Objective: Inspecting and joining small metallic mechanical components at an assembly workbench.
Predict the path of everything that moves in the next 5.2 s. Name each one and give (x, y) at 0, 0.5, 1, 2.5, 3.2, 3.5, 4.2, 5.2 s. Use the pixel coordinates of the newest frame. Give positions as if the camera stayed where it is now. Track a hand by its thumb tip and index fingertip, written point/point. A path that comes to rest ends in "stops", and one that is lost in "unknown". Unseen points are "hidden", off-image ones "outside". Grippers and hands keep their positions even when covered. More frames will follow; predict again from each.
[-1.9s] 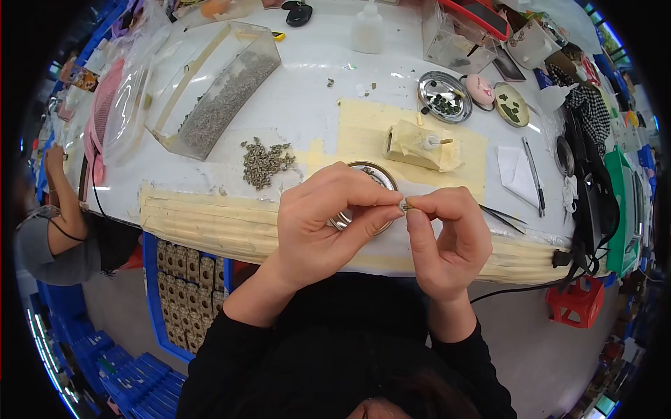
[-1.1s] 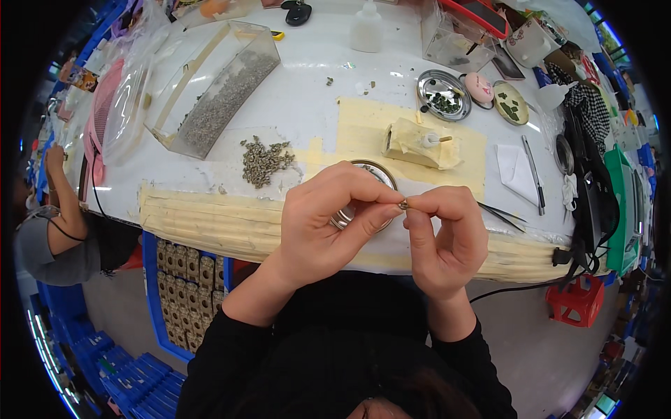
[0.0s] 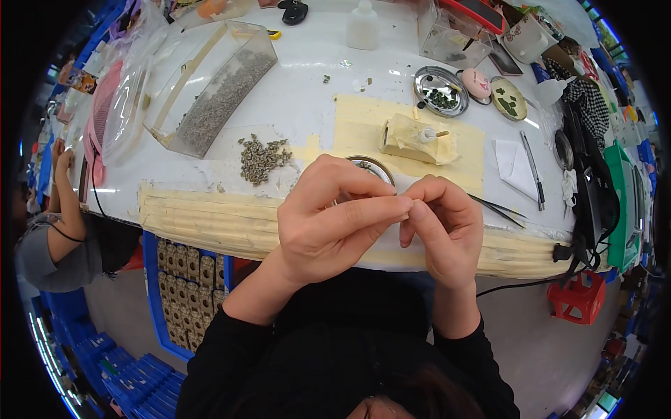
tiny metal component: (407, 209) (408, 206) (407, 206) (403, 199) (401, 196) (401, 195) (404, 200) (396, 192)
left hand: (393, 215)/(402, 199) (389, 209)/(398, 196) (388, 209)/(398, 196) (384, 205)/(393, 189) (382, 201)/(386, 189) (381, 203)/(385, 190) (384, 204)/(388, 192) (381, 199)/(382, 187)
right hand: (407, 206)/(402, 202) (404, 205)/(411, 201) (406, 207)/(408, 199) (401, 209)/(404, 190) (400, 206)/(398, 192) (405, 205)/(401, 193) (406, 205)/(399, 194) (452, 138)/(459, 130)

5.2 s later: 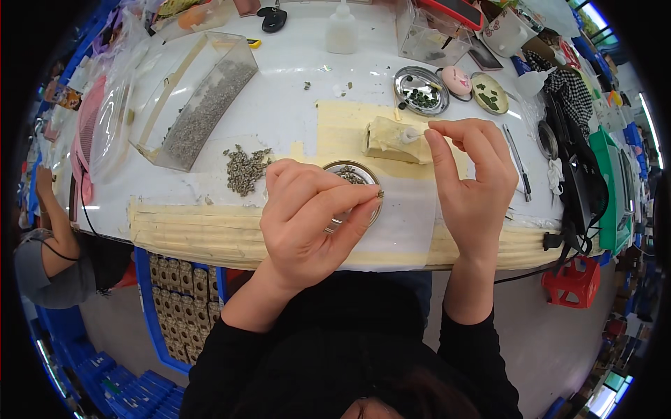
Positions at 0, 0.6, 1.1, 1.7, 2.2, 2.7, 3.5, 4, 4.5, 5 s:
needle applicator with wooden handle: (421, 133) (419, 189) (417, 189) (432, 181) (419, 131) stops
right hand: (434, 136)/(440, 128) (448, 183)/(436, 172) (444, 186)/(435, 174) (465, 173)/(449, 167) (426, 129)/(434, 126) (382, 200)/(374, 190) (372, 210)/(374, 189) (376, 207)/(384, 188) (381, 200)/(384, 184) (386, 204)/(391, 190)

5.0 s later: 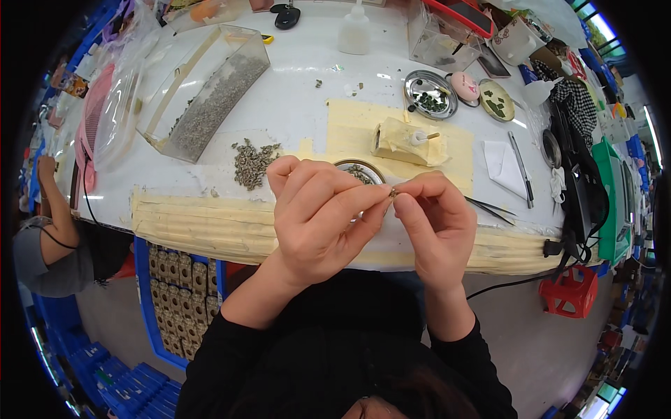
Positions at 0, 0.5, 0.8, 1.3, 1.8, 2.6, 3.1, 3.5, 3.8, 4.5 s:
right hand: (393, 203)/(399, 189) (391, 202)/(395, 179) (397, 203)/(386, 190) (380, 212)/(388, 191) (392, 204)/(393, 181) (402, 198)/(390, 189) (368, 225)/(379, 193) (395, 204)/(389, 183) (411, 195)/(389, 188) (393, 202)/(390, 180)

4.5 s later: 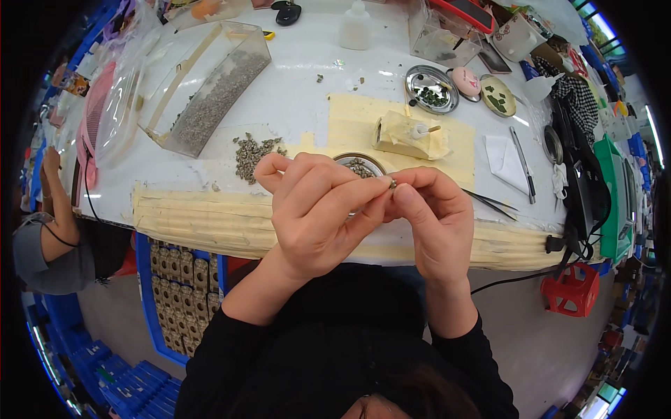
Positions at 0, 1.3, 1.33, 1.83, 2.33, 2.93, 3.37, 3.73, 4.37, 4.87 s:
tiny metal component: (393, 184) (389, 183) (389, 183) (388, 183) (379, 180) (374, 182) (371, 177) (372, 180) (377, 180) (383, 185)
needle applicator with wooden handle: (429, 130) (429, 130) (429, 130) (429, 130) (429, 130) (429, 130) (429, 130) (429, 130) (437, 130) (417, 176)
left hand: (375, 192)/(379, 180) (376, 193)/(382, 178) (375, 193)/(382, 178) (376, 193)/(378, 179) (370, 186)/(370, 181) (365, 185)/(365, 180) (364, 179)/(363, 173) (366, 185)/(366, 180) (366, 187)/(366, 183) (371, 192)/(371, 185)
right hand: (395, 195)/(392, 174) (389, 196)/(386, 175) (389, 196)/(385, 175) (412, 188)/(406, 164) unknown

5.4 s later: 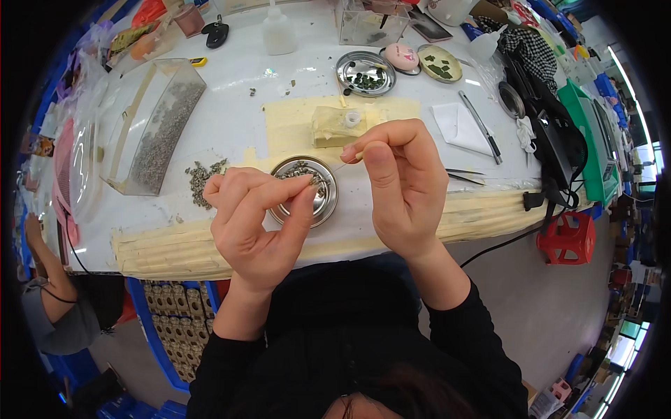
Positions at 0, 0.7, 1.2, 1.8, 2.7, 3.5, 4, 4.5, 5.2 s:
tiny metal component: (316, 180) (321, 181) (320, 180) (319, 179) (322, 177) (328, 179) (331, 181) (321, 177) (327, 179)
needle applicator with wooden handle: (348, 162) (349, 161) (350, 158) (360, 111) (353, 118) stops
right hand: (363, 146)/(361, 146) (368, 144)/(365, 146) (368, 143)/(366, 145) (371, 101)/(379, 95) (325, 199)/(321, 175) (323, 194)/(317, 177) (337, 181)/(326, 172) (323, 191)/(326, 168) (319, 204)/(317, 181)

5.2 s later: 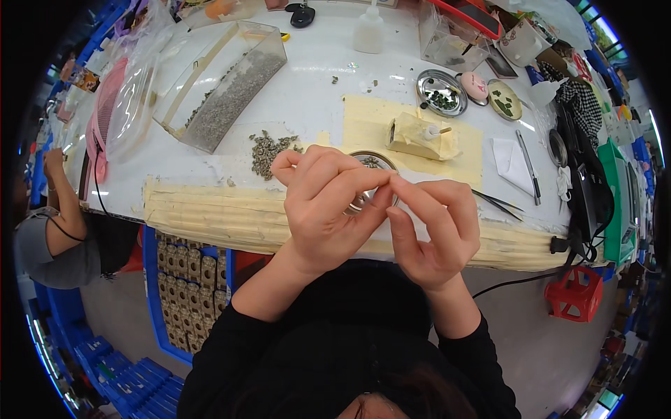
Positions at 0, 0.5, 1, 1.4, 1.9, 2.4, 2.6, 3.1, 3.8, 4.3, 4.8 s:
right hand: (388, 201)/(398, 179) (404, 190)/(401, 177) (398, 194)/(402, 172) (396, 195)/(407, 174) (399, 192)/(395, 174) (388, 199)/(397, 178) (397, 190)/(407, 169) (389, 197)/(397, 180) (406, 194)/(400, 173) (407, 191)/(398, 176) (400, 195)/(395, 177)

